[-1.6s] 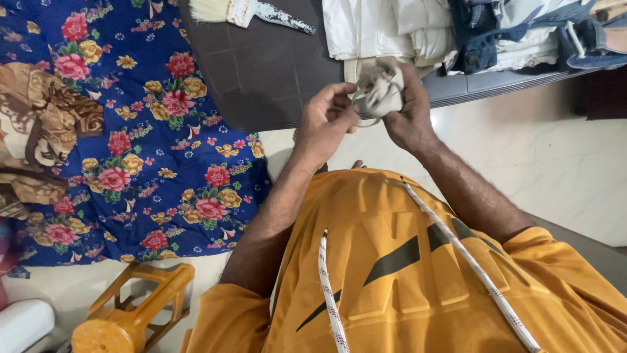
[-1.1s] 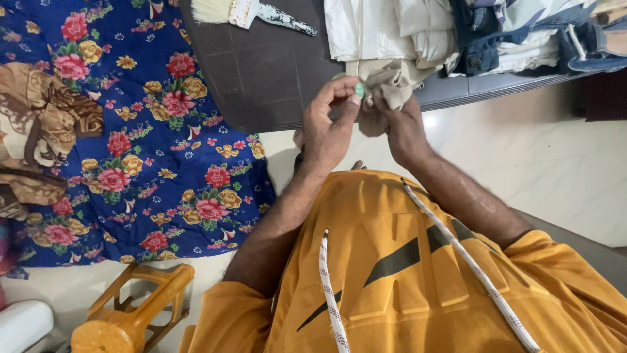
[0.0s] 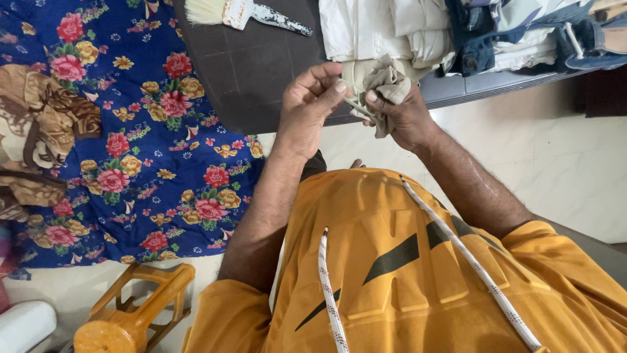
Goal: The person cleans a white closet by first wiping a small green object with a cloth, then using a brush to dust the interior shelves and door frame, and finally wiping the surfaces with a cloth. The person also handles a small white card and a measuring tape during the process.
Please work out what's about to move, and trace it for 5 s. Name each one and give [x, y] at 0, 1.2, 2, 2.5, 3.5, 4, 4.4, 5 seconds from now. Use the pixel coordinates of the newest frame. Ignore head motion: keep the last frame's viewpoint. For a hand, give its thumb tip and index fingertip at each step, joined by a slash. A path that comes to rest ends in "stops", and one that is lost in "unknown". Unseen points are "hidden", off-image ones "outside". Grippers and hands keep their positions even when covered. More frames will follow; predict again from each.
beige wiping cloth: [385, 88] [396, 102] [372, 104] [343, 110] [350, 102] [421, 80] [400, 69] [364, 98]
small green tape roll: [359, 107] [364, 104] hidden hidden hidden [363, 81] [386, 107] [365, 88]
left hand: [343, 88]/[341, 72] [309, 89]/[366, 86] [293, 89]/[347, 64] [266, 92]/[351, 69] [252, 95]/[355, 61] [296, 88]/[347, 32] [331, 120]/[370, 46] [269, 105]/[342, 48]
right hand: [372, 96]/[372, 87] [368, 108]/[368, 97] [388, 121]/[377, 99] [365, 120]/[347, 99] [362, 117]/[359, 86] [428, 83]/[406, 68] [391, 89]/[386, 70] [372, 125]/[367, 88]

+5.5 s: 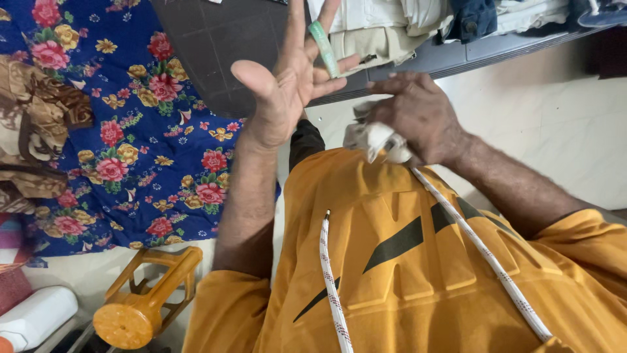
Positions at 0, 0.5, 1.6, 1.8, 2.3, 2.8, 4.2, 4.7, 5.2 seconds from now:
beige wiping cloth: [376, 137] [364, 78] [421, 63] [387, 46] [407, 55] [402, 77] [508, 81] outside outside
small green tape roll: [323, 49] [350, 55] [327, 63] [344, 77] [359, 78] hidden [539, 36] outside outside
left hand: [243, 82]/outside [278, 108]/[333, 15] [190, 62]/outside [219, 47]/[350, 3] [292, 47]/[359, 19] [372, 56]/[374, 42] [548, 14]/outside outside outside
right hand: [376, 129]/[372, 112] [360, 87]/[368, 60] [427, 69]/[417, 43] [433, 37]/[372, 33] [387, 72]/[388, 49] [393, 83]/[394, 61] [523, 80]/[535, 46] outside outside

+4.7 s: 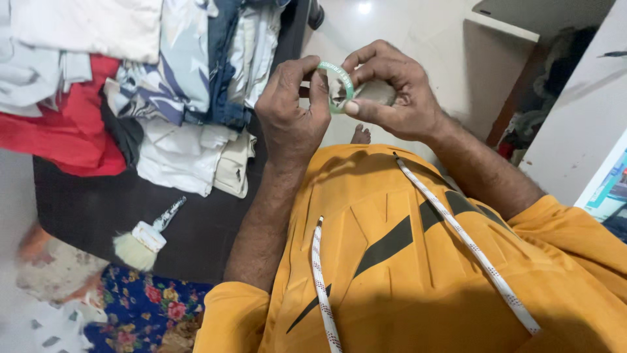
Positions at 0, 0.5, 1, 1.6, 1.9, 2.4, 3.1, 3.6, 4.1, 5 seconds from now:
beige wiping cloth: [372, 93] [500, 13] [565, 0] outside outside outside [609, 212] [425, 301] [330, 295] [308, 295]
small green tape roll: [333, 87] outside outside outside outside hidden hidden hidden hidden hidden
left hand: [321, 74]/[317, 61] outside outside outside outside outside outside [412, 275]/[427, 322] [333, 280]/[314, 291] [310, 290]/[297, 297]
right hand: [347, 107]/[348, 91] [469, 29]/[469, 25] outside outside outside outside [626, 216]/[623, 220] [425, 325]/[421, 307] [325, 307]/[317, 299] [211, 221]/[195, 221]

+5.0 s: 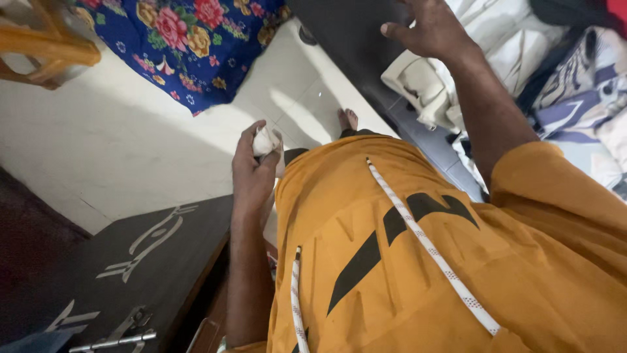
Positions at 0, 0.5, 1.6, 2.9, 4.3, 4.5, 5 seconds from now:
beige wiping cloth: [267, 144] [285, 128] [252, 144] hidden outside outside outside
paintbrush with pale bristles: hidden outside outside [308, 343] outside outside outside
left hand: [276, 154]/[264, 123] [292, 136]/[282, 106] [264, 139]/[242, 112] [315, 343]/[310, 342] outside outside outside
right hand: [387, 31]/[398, 1] outside [325, 29]/[300, 1] [317, 347]/[305, 338] outside outside outside

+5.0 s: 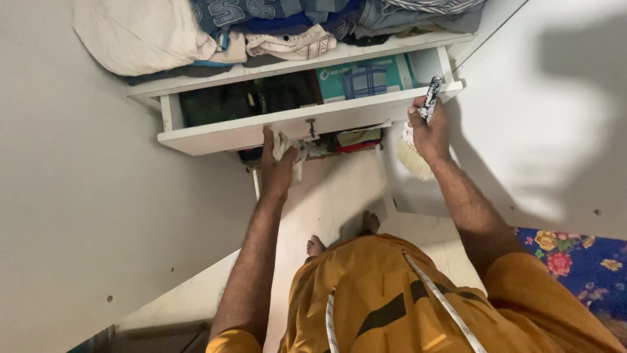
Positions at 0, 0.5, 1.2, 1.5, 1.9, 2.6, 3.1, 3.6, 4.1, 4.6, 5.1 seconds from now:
beige wiping cloth: [286, 152] [281, 123] [280, 108] [277, 109] [355, 192] [352, 154] [359, 168] [339, 181] [335, 185] [324, 191] [320, 200]
paintbrush with pale bristles: [418, 132] [411, 121] [404, 106] [405, 108] [373, 156] [365, 142] [454, 86] [464, 73] [429, 88] [380, 98] [429, 98]
white closet drawer: [312, 108] [306, 91] [303, 79] stops
left hand: [295, 148]/[267, 127] [284, 110]/[257, 99] [281, 92]/[265, 77] [280, 94]/[259, 79] [352, 153]/[371, 168] [370, 149]/[366, 144] [377, 165]/[364, 157] [356, 176]/[346, 167] [349, 183]/[338, 174] [339, 186]/[327, 179] [332, 193]/[317, 189]
right hand: [411, 111]/[415, 105] [408, 91]/[410, 92] [401, 81]/[402, 78] [401, 89]/[409, 68] [369, 181]/[364, 161] [387, 187]/[402, 146] [428, 115]/[441, 107] [432, 108]/[457, 96] [406, 114]/[430, 101] [368, 128]/[381, 100] [408, 127]/[426, 112]

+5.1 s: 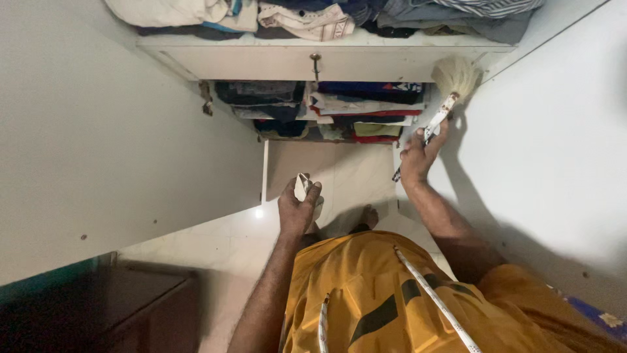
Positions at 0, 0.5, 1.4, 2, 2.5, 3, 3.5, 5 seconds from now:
beige wiping cloth: [305, 189] [241, 204] [195, 198] [200, 191] [211, 188] [207, 188] [205, 195] [277, 189]
paintbrush with pale bristles: [446, 106] [309, 106] [185, 80] [179, 86] [204, 77] [256, 93] [292, 108] [376, 110]
left hand: [318, 186]/[306, 177] [252, 200]/[245, 188] [204, 199]/[207, 184] [207, 190]/[211, 177] [220, 185]/[222, 171] [214, 188]/[215, 175] [212, 195]/[214, 180] [291, 188]/[288, 172]
right hand: [416, 133]/[439, 121] [295, 125]/[302, 112] [202, 121]/[199, 95] [202, 113]/[194, 90] [220, 108]/[224, 84] [248, 133]/[263, 108] [279, 136]/[295, 120] [376, 152]/[387, 126]

